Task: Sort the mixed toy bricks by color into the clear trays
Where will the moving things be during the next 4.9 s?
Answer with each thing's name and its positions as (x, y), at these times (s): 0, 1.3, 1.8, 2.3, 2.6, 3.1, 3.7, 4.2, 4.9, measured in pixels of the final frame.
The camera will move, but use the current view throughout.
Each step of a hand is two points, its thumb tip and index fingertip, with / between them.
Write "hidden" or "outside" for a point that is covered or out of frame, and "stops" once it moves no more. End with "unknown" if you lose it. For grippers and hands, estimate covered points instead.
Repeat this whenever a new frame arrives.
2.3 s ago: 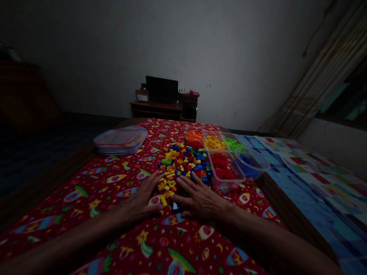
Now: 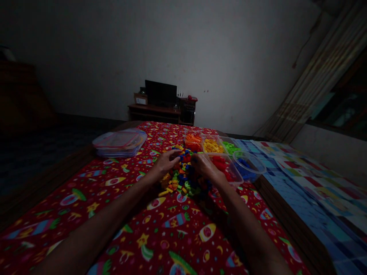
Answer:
left hand: (182, 158)/(183, 153) (179, 163)/(179, 154) (178, 157)/(179, 157) (178, 171)/(180, 166) (170, 171)/(175, 171) (176, 175)/(179, 174) (173, 172)/(176, 172) (168, 164)/(171, 162) (181, 169)/(184, 155)
right hand: (193, 163)/(190, 162) (203, 151)/(201, 148) (188, 160)/(189, 163) unknown

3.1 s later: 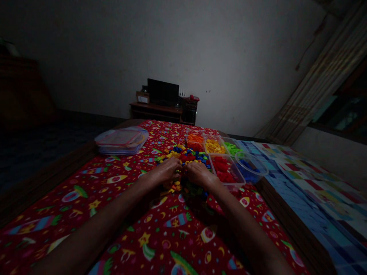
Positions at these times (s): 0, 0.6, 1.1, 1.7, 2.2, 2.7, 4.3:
small orange brick: hidden hidden hidden (180, 162) (188, 160) (199, 131) hidden
left hand: (178, 174)/(181, 173) (175, 171)/(178, 171) (171, 163)/(173, 161) (184, 169)/(186, 154) (180, 158)/(181, 149) (162, 150)/(165, 148) (168, 163)/(171, 157)
right hand: (188, 173)/(185, 172) (187, 171)/(186, 171) (173, 187)/(175, 186) (180, 164)/(183, 170) (187, 160)/(189, 167) (196, 130)/(197, 133) unknown

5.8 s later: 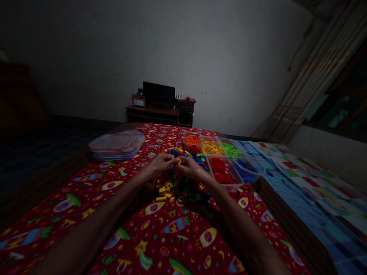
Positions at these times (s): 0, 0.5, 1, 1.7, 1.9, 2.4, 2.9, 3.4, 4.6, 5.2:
small yellow brick: (178, 160) (196, 150) (212, 139) hidden hidden hidden hidden hidden hidden hidden
small yellow brick: hidden hidden hidden hidden hidden hidden hidden hidden (188, 155) (211, 141)
left hand: (179, 159)/(172, 168) (155, 162)/(150, 168) (154, 160)/(154, 166) (154, 161)/(153, 167) (155, 160)/(155, 164) (155, 179)/(159, 177) (156, 180)/(158, 180) (164, 169)/(160, 175) (176, 149)/(176, 163) (170, 149)/(171, 158)
right hand: (175, 166)/(174, 167) (195, 154)/(195, 157) (212, 137)/(212, 137) (192, 170)/(189, 172) (187, 172)/(187, 173) (179, 176)/(176, 171) (172, 189)/(165, 187) (172, 178)/(168, 176) (191, 157)/(187, 154) (211, 138)/(209, 136)

